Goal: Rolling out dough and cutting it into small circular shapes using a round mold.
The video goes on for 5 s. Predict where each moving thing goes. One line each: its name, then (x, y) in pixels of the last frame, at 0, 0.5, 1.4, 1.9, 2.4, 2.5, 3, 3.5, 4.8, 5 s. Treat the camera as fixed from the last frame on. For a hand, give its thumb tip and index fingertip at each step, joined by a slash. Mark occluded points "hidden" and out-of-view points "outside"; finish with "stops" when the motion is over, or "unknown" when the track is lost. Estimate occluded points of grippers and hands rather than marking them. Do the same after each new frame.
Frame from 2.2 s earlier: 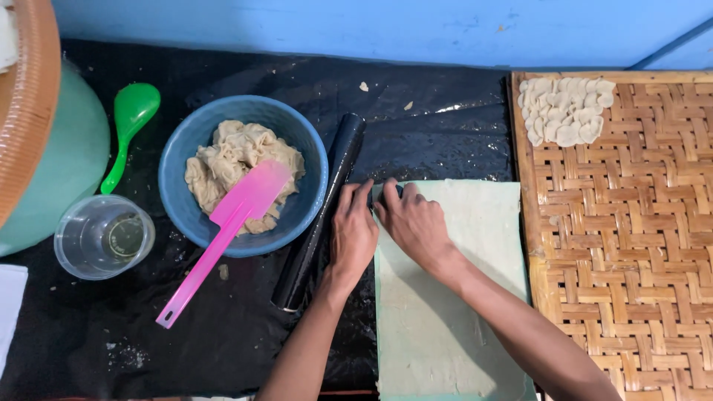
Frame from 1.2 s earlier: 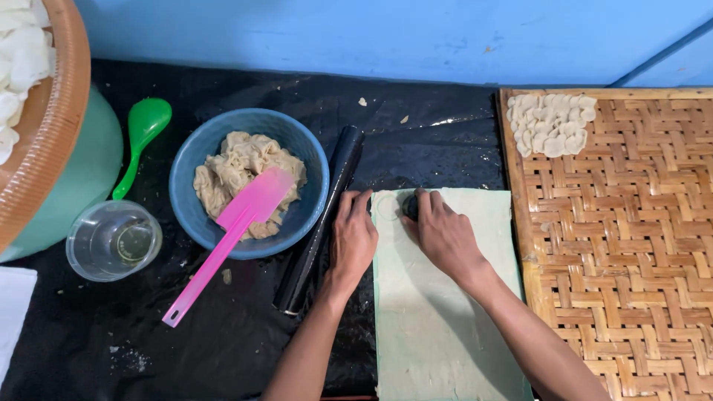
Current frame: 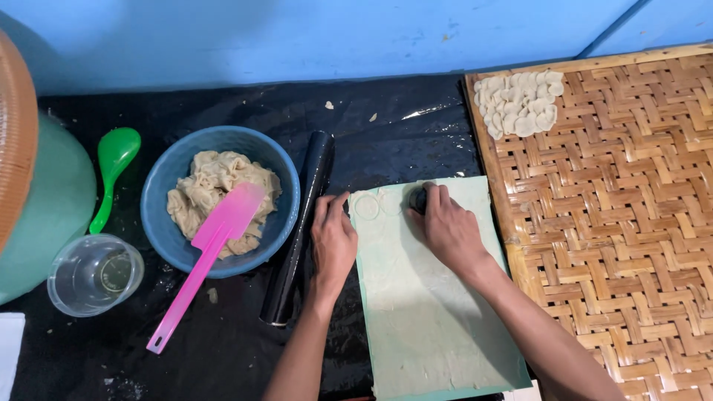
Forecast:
small black round mold: (420, 200) (412, 199) (458, 192) (447, 200) (424, 188) (421, 189) (420, 191) (461, 190) (507, 194) (443, 216)
left hand: (342, 213)/(347, 194) (340, 213)/(346, 194) (343, 204)/(345, 202) (328, 198)/(330, 197) (328, 197)/(334, 191) (330, 197)/(333, 193) (331, 198)/(334, 191) (333, 196)/(336, 190) (339, 200)/(336, 186) (333, 196)/(334, 184)
right hand: (409, 211)/(432, 193) (401, 207)/(422, 194) (449, 194)/(469, 182) (435, 209)/(457, 184) (414, 198)/(434, 175) (411, 195)/(432, 186) (409, 195)/(430, 182) (448, 196)/(473, 176) (496, 190)/(513, 187) (431, 225)/(454, 204)

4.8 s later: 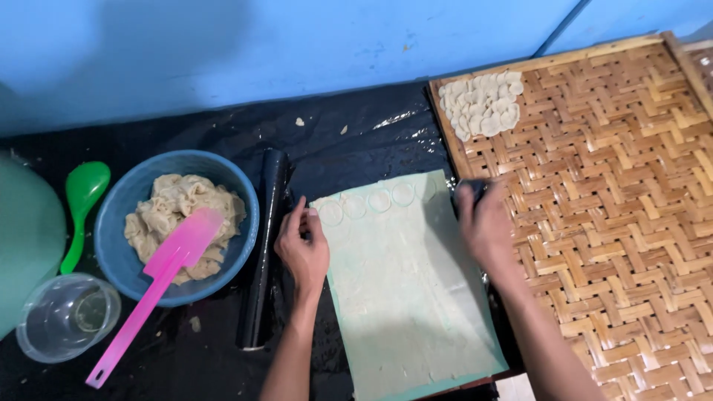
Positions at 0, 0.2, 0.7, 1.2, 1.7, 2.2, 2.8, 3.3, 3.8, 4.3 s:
small black round mold: (476, 192) (416, 219) (327, 234) (326, 237) (359, 225) (353, 229) (350, 230) (391, 222) (378, 220) (373, 222)
left hand: (310, 211)/(307, 198) (303, 208)/(305, 196) (277, 212)/(294, 193) (281, 212)/(296, 194) (288, 210)/(295, 195) (292, 208)/(298, 194) (301, 209)/(300, 196) stops
right hand: (464, 189)/(482, 184) (404, 228)/(425, 206) (320, 250)/(334, 226) (319, 245)/(335, 223) (349, 236)/(367, 212) (344, 241)/(362, 220) (341, 241)/(357, 220) (380, 231)/(400, 206) (366, 226)/(389, 214) (366, 233)/(381, 208)

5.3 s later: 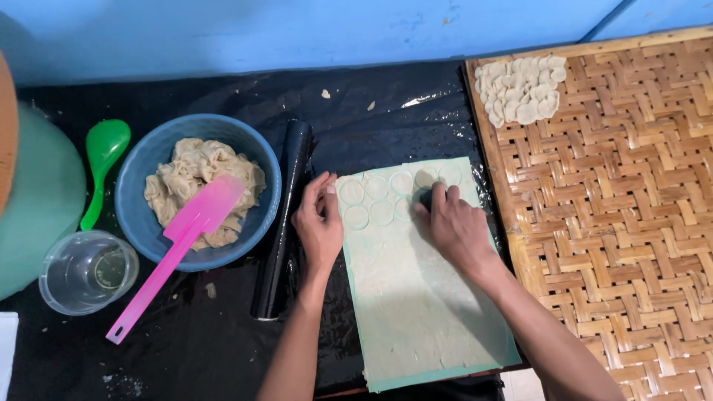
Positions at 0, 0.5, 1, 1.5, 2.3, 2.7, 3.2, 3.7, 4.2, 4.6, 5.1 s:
small black round mold: (428, 198) (425, 203) (462, 202) (455, 200) (451, 198) (502, 184) (496, 168) (392, 207) (360, 213) (358, 216) (379, 229)
green board covered with rolled dough: (420, 270) (420, 270) (420, 270) (420, 270) (420, 270) (423, 270) (423, 256) (426, 241) stops
left hand: (331, 189)/(328, 173) (330, 189)/(327, 174) (331, 188)/(329, 175) (331, 190)/(329, 177) (332, 191)/(330, 176) (342, 195)/(328, 176) (345, 181)/(342, 181) (337, 175)/(329, 159) (337, 177)/(332, 160) stops
right hand: (417, 205)/(442, 193) (415, 212)/(434, 197) (449, 208)/(475, 189) (440, 206)/(467, 192) (438, 203)/(461, 195) (491, 177)/(507, 180) (489, 160)/(486, 173) (379, 213)/(401, 200) (351, 222)/(373, 209) (348, 222)/(370, 207) (369, 236)/(391, 218)

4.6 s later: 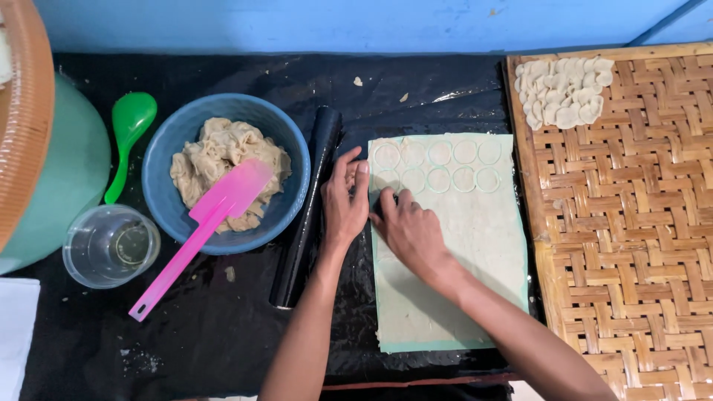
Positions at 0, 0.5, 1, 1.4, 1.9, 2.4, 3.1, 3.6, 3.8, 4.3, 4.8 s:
small black round mold: (381, 207) (402, 222) (381, 236) (395, 226) (411, 203) (408, 203) (443, 209) (433, 202) (434, 200) (457, 197) (469, 205)
right hand: (371, 212)/(394, 199) (392, 228)/(415, 212) (373, 242)/(395, 224) (381, 238)/(400, 224) (398, 214)/(420, 196) (401, 207)/(423, 195) (431, 217)/(454, 198) (424, 205)/(450, 196) (424, 206)/(446, 196) (445, 205)/(461, 189) (458, 216)/(479, 187)

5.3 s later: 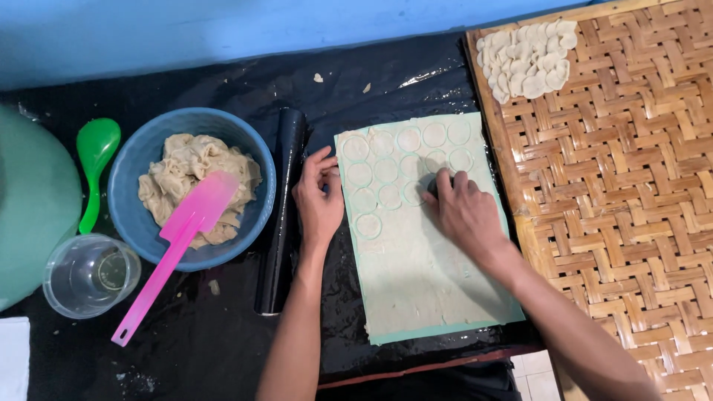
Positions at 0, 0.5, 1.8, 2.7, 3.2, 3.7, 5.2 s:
small black round mold: (436, 187) (436, 185) (455, 178) (441, 331) (385, 194) (378, 197) (411, 181)
green board covered with rolled dough: (424, 225) (424, 225) (424, 225) (412, 202) stops
left hand: (334, 171)/(328, 150) (338, 171)/(326, 154) (330, 169)/(317, 153) (327, 162)/(315, 150) (326, 163)/(313, 150) (328, 164)/(314, 151) (333, 170)/(320, 157)
right hand: (426, 190)/(451, 182) (427, 193)/(448, 181) (439, 189)/(464, 179) (438, 336)/(444, 311) (374, 210)/(394, 182) (369, 208)/(388, 185) (406, 189)/(425, 176)

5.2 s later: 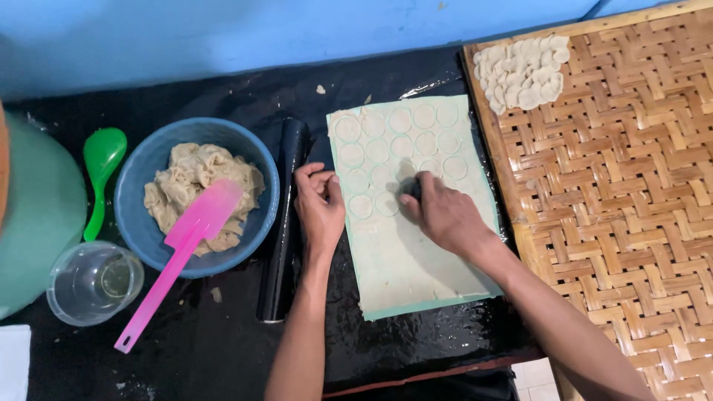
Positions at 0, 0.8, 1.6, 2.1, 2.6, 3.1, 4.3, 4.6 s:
small black round mold: (411, 188) (424, 187) (466, 191) (454, 184) (455, 184) (430, 328) (354, 220) (363, 212)
green board covered with rolled dough: (413, 205) (413, 205) (413, 205) (413, 205) (413, 205) (413, 205) (409, 190) (409, 190)
left hand: (335, 178)/(323, 165) (327, 177)/(316, 164) (330, 176)/(321, 164) (329, 177)/(321, 165) (329, 176)/(320, 165) (328, 173)/(322, 164) (319, 173)/(316, 159) (318, 172)/(315, 159)
right hand: (407, 195)/(425, 183) (415, 194)/(440, 185) (454, 196)/(477, 183) (441, 189)/(465, 183) (443, 191)/(464, 180) (418, 340)/(425, 311) (347, 233)/(360, 208) (354, 226)/(370, 202)

